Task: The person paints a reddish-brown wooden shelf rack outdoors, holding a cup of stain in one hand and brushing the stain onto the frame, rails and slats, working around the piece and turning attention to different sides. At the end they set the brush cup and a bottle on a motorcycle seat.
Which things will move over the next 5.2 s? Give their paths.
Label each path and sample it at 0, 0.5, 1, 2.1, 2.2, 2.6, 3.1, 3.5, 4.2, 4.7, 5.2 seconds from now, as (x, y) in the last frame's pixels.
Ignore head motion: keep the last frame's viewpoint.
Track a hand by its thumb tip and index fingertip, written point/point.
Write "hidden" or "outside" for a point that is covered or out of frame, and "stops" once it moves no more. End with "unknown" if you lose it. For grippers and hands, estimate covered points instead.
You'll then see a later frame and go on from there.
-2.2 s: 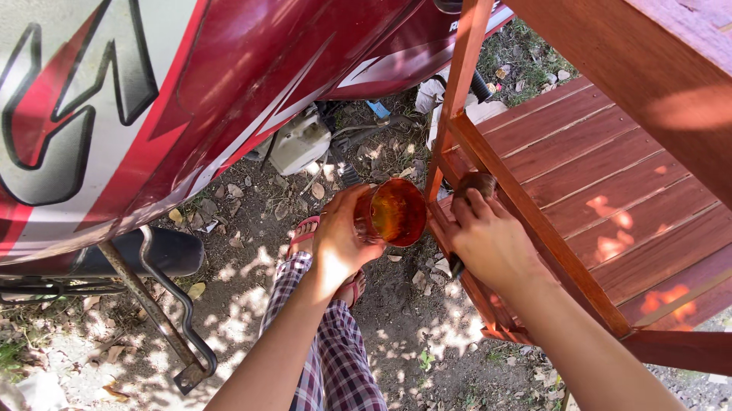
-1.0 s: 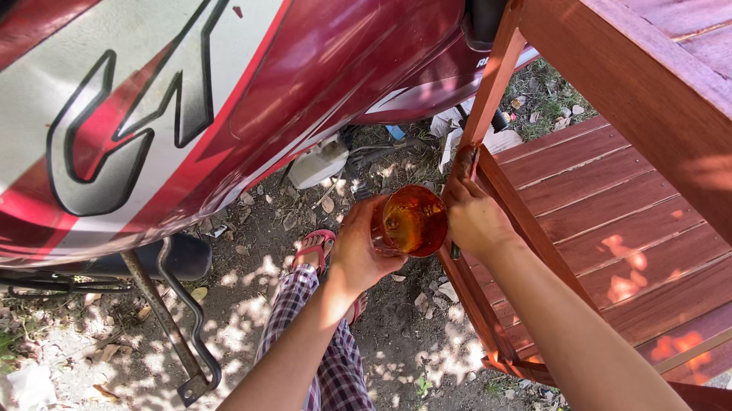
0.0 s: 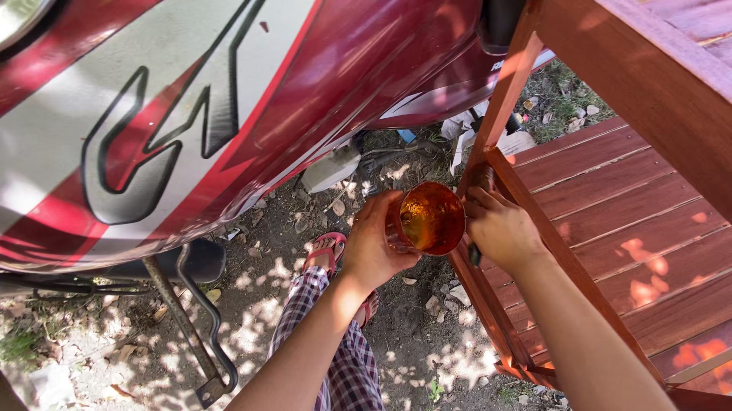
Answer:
plastic cup of stain: (426, 219) (451, 236) (467, 265) (485, 290) (478, 283) (469, 274) (445, 261) (455, 273) (473, 261) (471, 239) (442, 201)
paintbrush with yellow and black handle: (480, 208) (558, 342) (584, 392) (561, 356) (557, 345) (563, 326) (561, 402) (514, 334) (458, 313) (544, 338) (549, 209)
left hand: (417, 256)/(399, 194) (443, 271)/(429, 208) (456, 294)/(446, 230) (464, 321)/(468, 255) (458, 315)/(461, 249) (449, 307)/(451, 240) (435, 289)/(427, 222) (433, 301)/(443, 233) (445, 277)/(468, 244) (456, 270)/(453, 203) (441, 230)/(417, 180)
right hand: (482, 231)/(479, 228) (553, 382)/(541, 362) outside/(567, 410) (561, 403)/(547, 378) (555, 391)/(540, 362) (562, 371)/(546, 341) (545, 409)/(557, 368) (492, 343)/(517, 308) (454, 323)/(460, 303) (527, 336)/(565, 317) (553, 200)/(558, 197)

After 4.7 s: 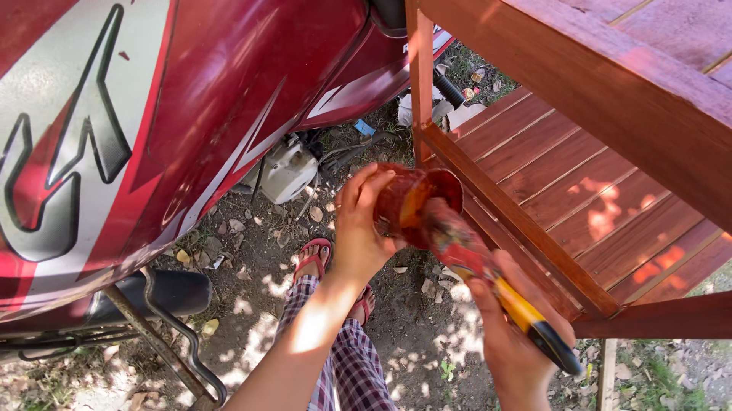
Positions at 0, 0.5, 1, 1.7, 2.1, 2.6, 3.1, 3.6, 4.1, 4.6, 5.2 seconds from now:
plastic cup of stain: (415, 205) (386, 177) (359, 167) (360, 163) (361, 164) (360, 158) (372, 164) (362, 160) (365, 158) (365, 163) (371, 155)
paintbrush with yellow and black handle: (492, 280) (485, 163) (471, 114) (457, 110) (456, 120) (456, 134) (463, 131) (451, 143) (448, 134) (456, 101) (443, 149)
left hand: (412, 239)/(388, 175) (393, 206)/(356, 162) (371, 196)/(327, 151) (372, 193)/(327, 151) (377, 194)/(333, 151) (374, 189)/(327, 143) (387, 196)/(342, 152) (376, 191)/(330, 148) (378, 192)/(332, 148) (377, 193)/(336, 153) (382, 188)/(340, 146)
right hand: (477, 282)/(506, 256) (485, 154)/(492, 150) (476, 105)/(483, 102) (465, 108)/(472, 102) (464, 114)/(467, 112) (457, 133)/(465, 132) (455, 125)/(472, 115) (448, 131)/(462, 120) (450, 125)/(462, 116) (460, 97)/(468, 91) (436, 144)/(450, 130)

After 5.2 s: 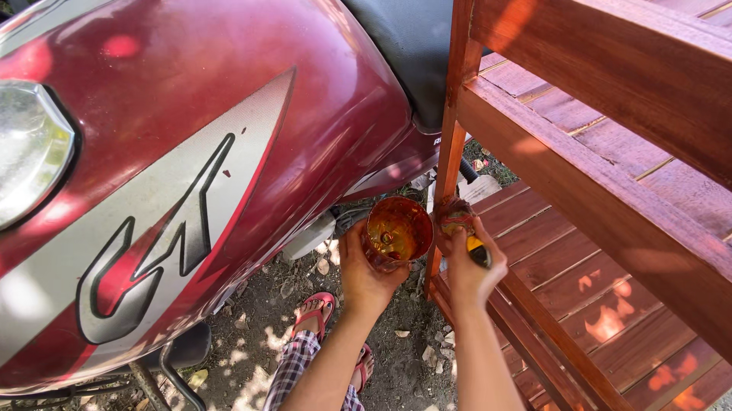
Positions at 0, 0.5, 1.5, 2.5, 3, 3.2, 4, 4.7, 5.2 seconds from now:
plastic cup of stain: (397, 232) (396, 234) (392, 235) (393, 237) (383, 241) (385, 240) (386, 244) (408, 261) (414, 270)
paintbrush with yellow and black handle: (465, 232) (471, 222) (474, 229) (487, 227) (478, 226) (445, 217) (499, 286) (425, 287) (426, 296)
left hand: (405, 265)/(368, 221) (406, 266)/(370, 222) (403, 265)/(361, 223) (400, 268)/(363, 225) (392, 272)/(352, 232) (395, 272)/(354, 230) (391, 269)/(354, 229) (409, 287)/(382, 234) (407, 309)/(398, 245)
right hand: (459, 227)/(473, 215) (456, 218)/(473, 197) (466, 231)/(480, 213) (473, 222)/(477, 209) (468, 221)/(481, 206) (445, 209)/(447, 200) (493, 286)/(507, 265) (406, 282)/(418, 248) (428, 309)/(409, 277)

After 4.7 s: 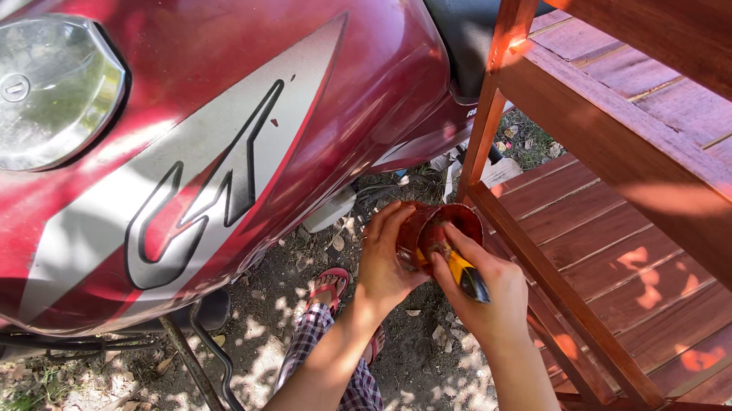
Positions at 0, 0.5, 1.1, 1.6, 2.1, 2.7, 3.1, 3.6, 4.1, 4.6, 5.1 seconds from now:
plastic cup of stain: (435, 236) (439, 246) (446, 246) (445, 205) (410, 277) (381, 250) (373, 248) (385, 253) (387, 248) (394, 248) (400, 249)
paintbrush with yellow and black handle: (454, 263) (452, 272) (465, 275) (524, 252) (444, 333) (448, 289) (449, 241) (451, 233) (456, 226) (462, 208) (470, 194)
left hand: (434, 263)/(409, 208) (430, 285)/(425, 220) (424, 267)/(444, 218) (448, 249)/(419, 186) (408, 286)/(388, 248) (390, 273)/(362, 245) (384, 268)/(353, 232) (380, 261)/(362, 249) (398, 263)/(376, 230) unknown
right hand: (434, 257)/(448, 222) (454, 286)/(435, 253) (469, 281)/(459, 267) (513, 259)/(515, 226) (436, 340)/(432, 314) (442, 288)/(440, 273) (436, 246)/(434, 237) (439, 250)/(439, 247) (455, 222)/(453, 220) (459, 210)/(452, 204) (456, 200)/(455, 191)

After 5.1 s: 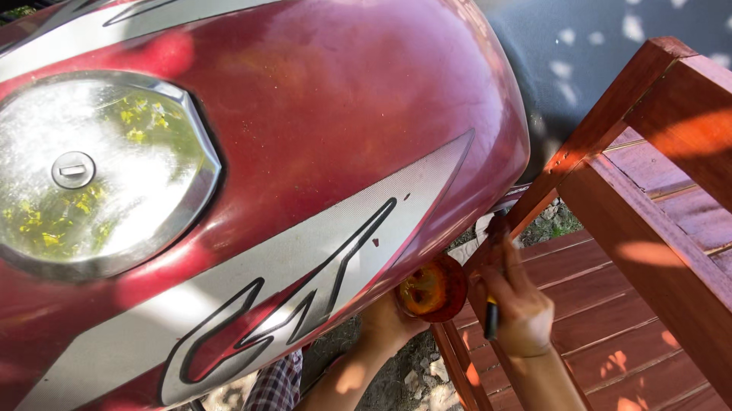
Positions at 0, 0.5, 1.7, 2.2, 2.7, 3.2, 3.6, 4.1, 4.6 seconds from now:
plastic cup of stain: (406, 307) (412, 309) (414, 285) (415, 284) (429, 284) (461, 278) (455, 273) (432, 277) (430, 284)
paintbrush with yellow and black handle: (495, 274) (468, 287) (469, 296) (475, 300) (489, 288) (576, 229) (519, 264) (513, 267) (498, 272)
right hand: (478, 276)/(480, 268) (463, 283)/(459, 283) (464, 287)/(462, 288) (467, 295)/(467, 289) (478, 286)/(479, 279) (545, 232)/(554, 217) (504, 266)/(510, 250) (494, 269)/(498, 258) (485, 271)/(481, 270)

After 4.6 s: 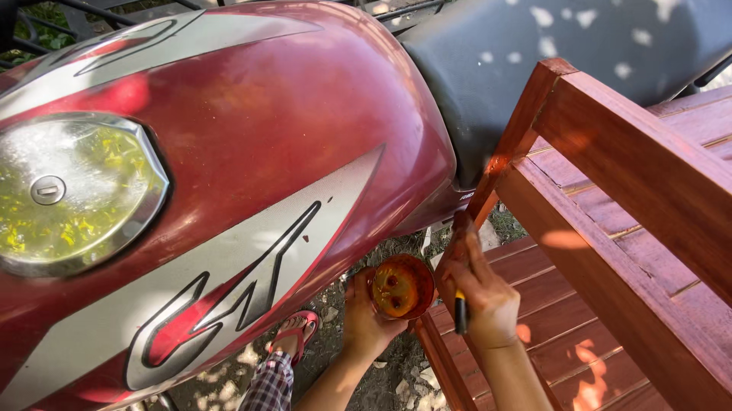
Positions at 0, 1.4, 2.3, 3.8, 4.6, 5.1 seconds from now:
plastic cup of stain: (401, 288) (488, 399) (481, 389) outside outside hidden
paintbrush with yellow and black handle: (461, 272) outside (520, 388) outside hidden hidden
reddish-brown wooden shelf rack: (606, 251) (606, 251) (674, 294) outside stops
left hand: (412, 314)/(378, 270) outside/(479, 363) outside/(474, 358) outside unknown
right hand: (449, 271)/(446, 270) outside/(542, 387) (622, 404)/(684, 386) outside unknown

